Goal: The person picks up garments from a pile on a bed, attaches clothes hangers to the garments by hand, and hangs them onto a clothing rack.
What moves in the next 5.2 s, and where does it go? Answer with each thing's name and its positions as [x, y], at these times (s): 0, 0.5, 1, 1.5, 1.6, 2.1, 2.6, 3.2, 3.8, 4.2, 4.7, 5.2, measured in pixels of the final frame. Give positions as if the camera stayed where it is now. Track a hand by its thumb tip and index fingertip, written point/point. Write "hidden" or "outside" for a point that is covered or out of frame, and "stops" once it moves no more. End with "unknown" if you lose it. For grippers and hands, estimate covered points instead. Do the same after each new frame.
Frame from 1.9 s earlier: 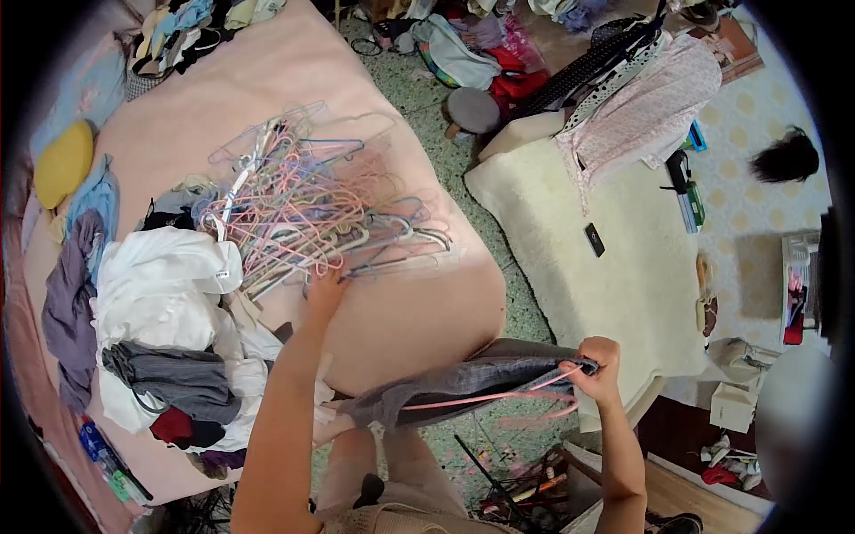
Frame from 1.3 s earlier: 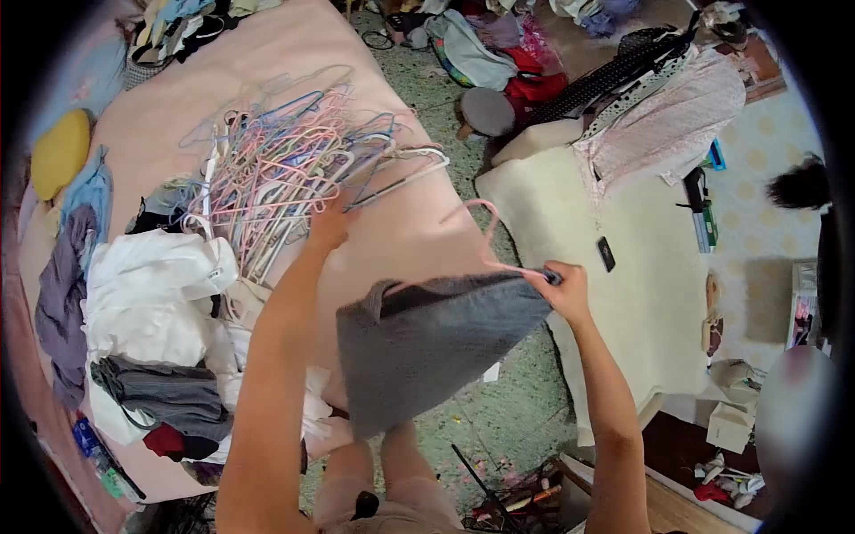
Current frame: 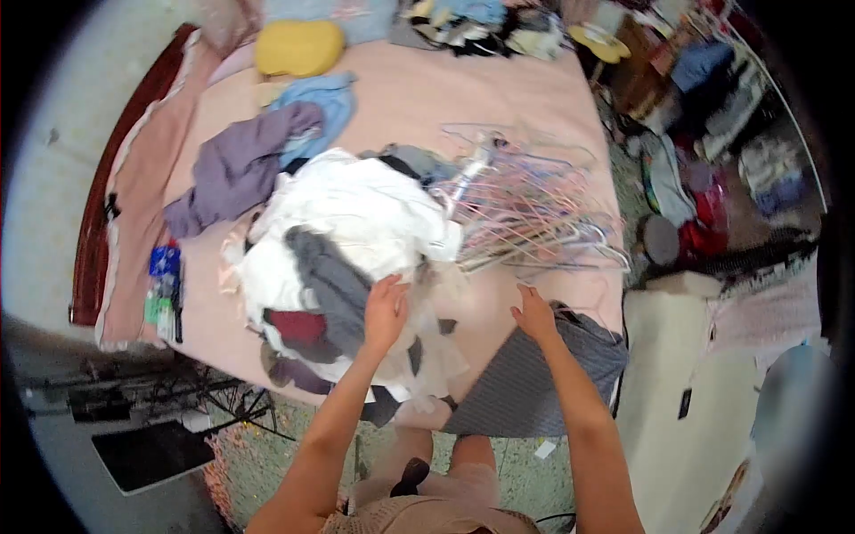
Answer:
gray camisole: [329, 287] [347, 291] [333, 299] [389, 220] [403, 223] [430, 310] [479, 234] [443, 269] [438, 326] [421, 313] [413, 338] [430, 291]
left hand: [403, 298]/[406, 288] [306, 281]/[305, 268] [318, 259]/[323, 240] [327, 204]/[324, 193] [333, 190]/[329, 185] [459, 305]/[469, 250] [329, 273]/[321, 243] [225, 211]/[262, 205] [430, 233]/[455, 224] [440, 264]/[477, 225] [417, 361]/[438, 259] [315, 281]/[346, 214]
right hand: [513, 310]/[521, 286] [307, 277]/[326, 278] [270, 241]/[271, 237] [748, 84]/[710, 59] unknown

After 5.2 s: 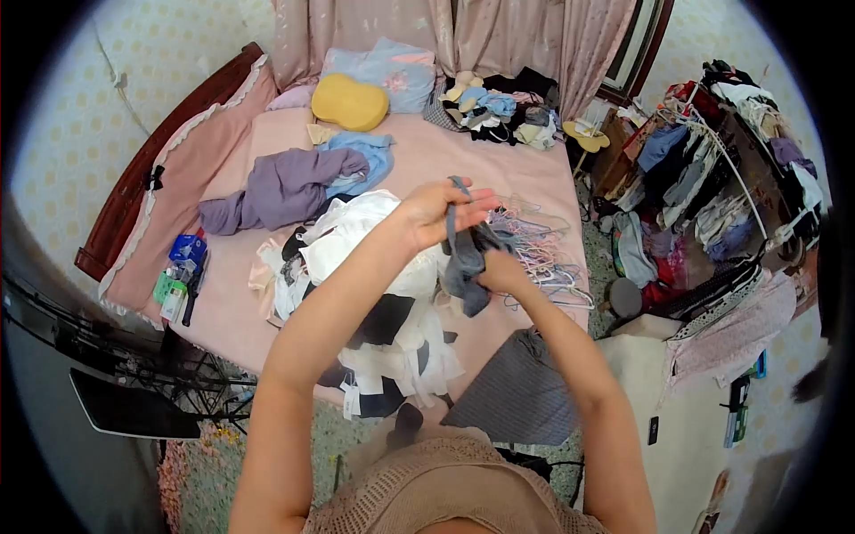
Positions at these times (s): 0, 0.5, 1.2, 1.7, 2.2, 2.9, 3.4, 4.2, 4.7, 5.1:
gray camisole: [468, 264] [423, 270] [477, 260] [487, 271] [479, 282] [473, 274] [473, 277] [495, 272] [523, 265] [516, 268]
blue wire hanger: hidden hidden hidden hidden hidden [519, 228] [519, 213] [447, 225] [545, 197] [549, 203]
left hand: [468, 195]/[473, 183] [424, 210]/[438, 202] [387, 197]/[390, 207] [441, 236]/[444, 243] [483, 248]/[483, 249] [467, 247]/[467, 247] [469, 245]/[469, 245] [506, 230]/[515, 230] [443, 187]/[452, 188] [444, 175]/[450, 178]
right hand: [474, 273]/[479, 264] [521, 217]/[517, 226] [561, 214]/[553, 226] [544, 247]/[539, 254] [488, 257]/[484, 262] [537, 241]/[545, 234] [519, 227]/[520, 233] [523, 243]/[519, 247] [617, 228]/[612, 232] [623, 230]/[620, 236]

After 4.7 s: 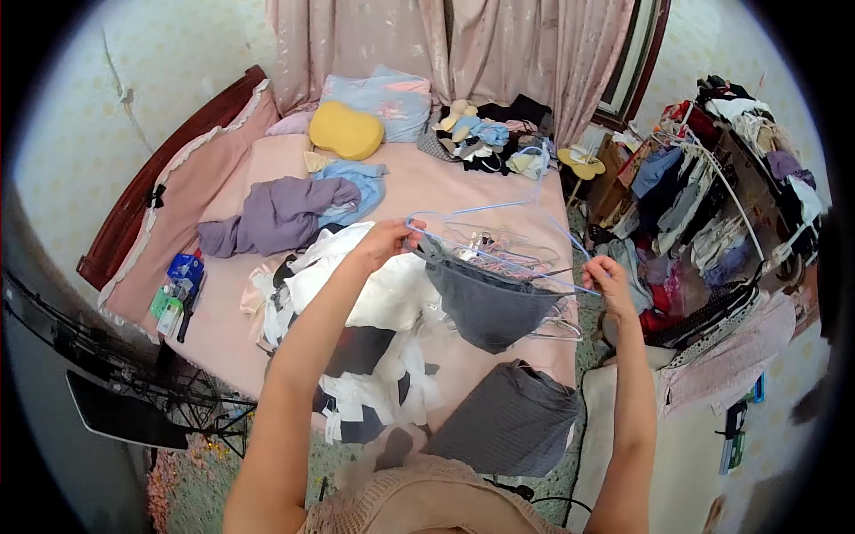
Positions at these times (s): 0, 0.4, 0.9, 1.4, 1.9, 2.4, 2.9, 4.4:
gray camisole: [490, 304] [478, 313] [492, 324] [490, 319] [476, 330] [509, 343] [520, 322] [500, 436]
blue wire hanger: [514, 235] [514, 244] [493, 229] [500, 225] [508, 241] [540, 235] [599, 224] [560, 405]
left hand: [411, 226]/[422, 226] [408, 216]/[416, 218] [407, 220]/[407, 223] [410, 216]/[408, 220] [424, 224]/[422, 226] [419, 219]/[411, 209] [473, 315]/[472, 297] [464, 396]/[471, 344]
right hand: [591, 264]/[587, 269] [596, 267]/[592, 273] [597, 251]/[588, 254] [596, 255]/[588, 242] [571, 279]/[576, 271] [606, 272]/[605, 271] [666, 277]/[656, 274] [627, 457]/[621, 456]

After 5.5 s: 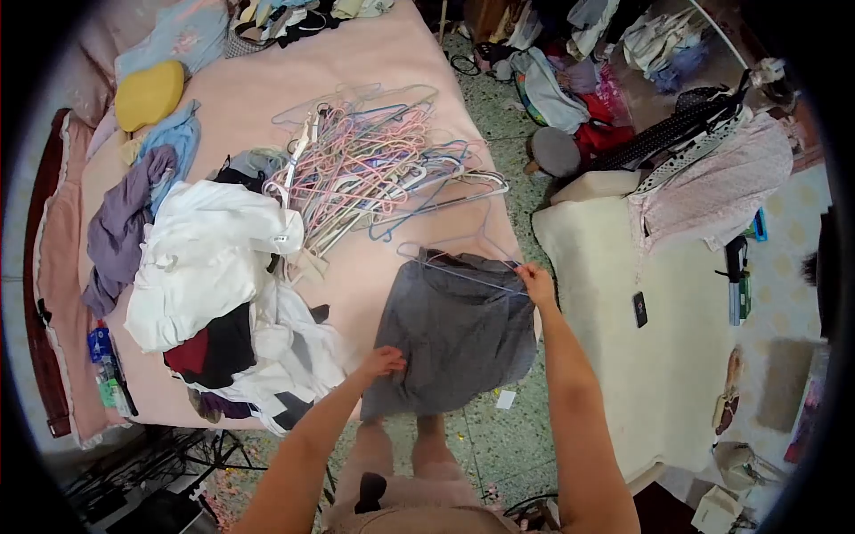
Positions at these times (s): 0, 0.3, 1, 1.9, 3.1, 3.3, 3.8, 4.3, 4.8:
gray camisole: [457, 323] [458, 320] [437, 333] stops
white satin camisole: [190, 296] [190, 296] [199, 295] [179, 299] [92, 322] [91, 296] [84, 320] [82, 338] [108, 400]
left hand: [399, 352]/[402, 356] [399, 336]/[400, 338] [181, 288]/[155, 269] [149, 355]/[149, 346] [20, 284]/[24, 273] unknown
right hand: [518, 269]/[519, 271] [517, 271]/[523, 264] [290, 260]/[294, 251] [175, 337]/[177, 327] [46, 337]/[42, 278] [40, 249]/[51, 225] unknown

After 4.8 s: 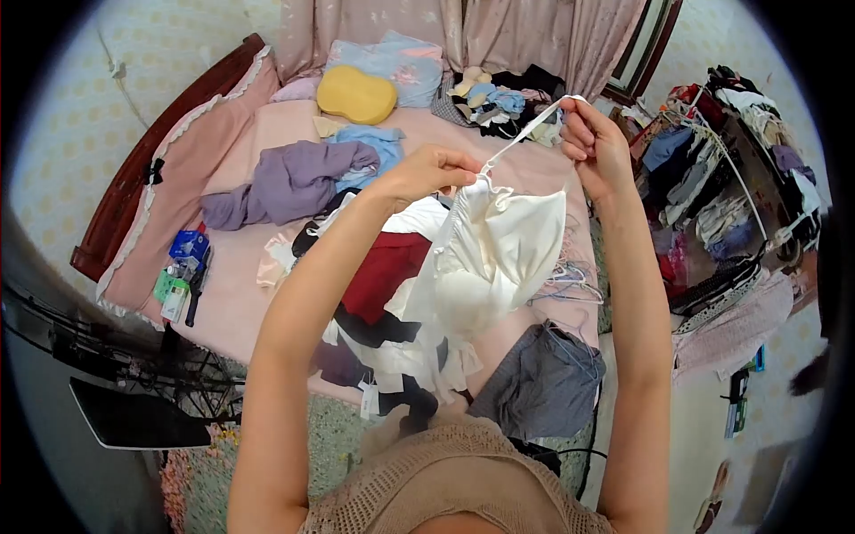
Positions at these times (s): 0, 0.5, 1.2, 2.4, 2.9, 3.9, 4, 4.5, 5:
white satin camisole: [488, 260] [490, 254] [512, 252] [517, 251] [517, 257] [523, 227] [527, 223] [471, 234] [466, 273]
left hand: [476, 181]/[482, 178] [479, 182]/[487, 184] [459, 194]/[465, 196] [521, 260]/[525, 248] [499, 215]/[513, 214] [488, 271]/[486, 261] [466, 251]/[474, 250] [406, 162]/[422, 169] [511, 198]/[521, 205]
right hand: [581, 101]/[562, 106] [591, 112]/[569, 111] [537, 187]/[530, 201] [516, 209]/[515, 192] [504, 210]/[497, 212] [589, 173]/[568, 155] [620, 173]/[596, 151] [599, 242]/[609, 249] [514, 239]/[526, 197]

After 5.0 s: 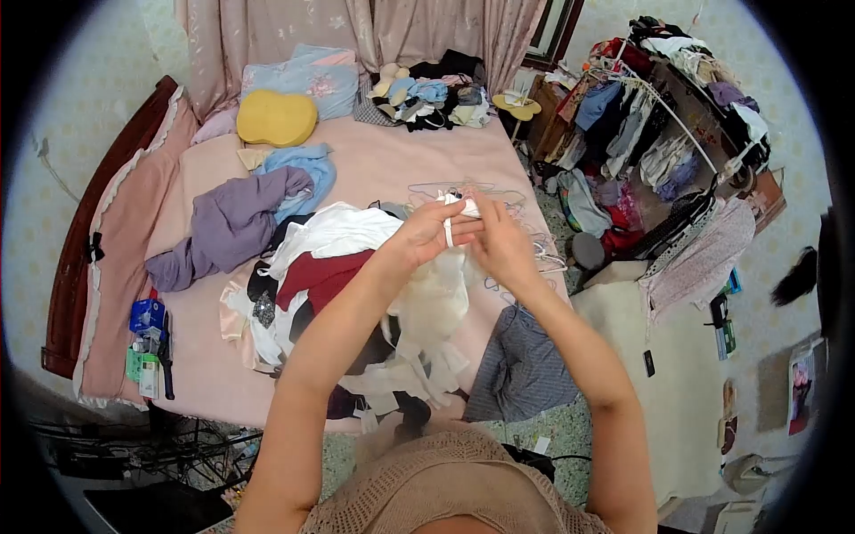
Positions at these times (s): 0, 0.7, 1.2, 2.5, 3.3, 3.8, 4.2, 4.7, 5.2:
white satin camisole: [437, 287] [440, 277] [482, 271] [475, 291] [468, 285] [467, 271] [475, 275] [486, 274] [469, 267]
left hand: [466, 201]/[477, 204] [465, 150]/[493, 157] [434, 300]/[429, 291] [436, 302]/[438, 284] [440, 221]/[451, 225] [409, 205]/[413, 204] [416, 228]/[419, 213] [409, 207]/[428, 229] [377, 173]/[399, 164]
right hand: [477, 241]/[481, 195] [488, 201]/[472, 224] [592, 138]/[565, 130] [533, 245]/[527, 243] [570, 254]/[563, 249] [564, 244]/[557, 245] [595, 194]/[573, 181] [627, 183]/[597, 160] [600, 185]/[579, 177]

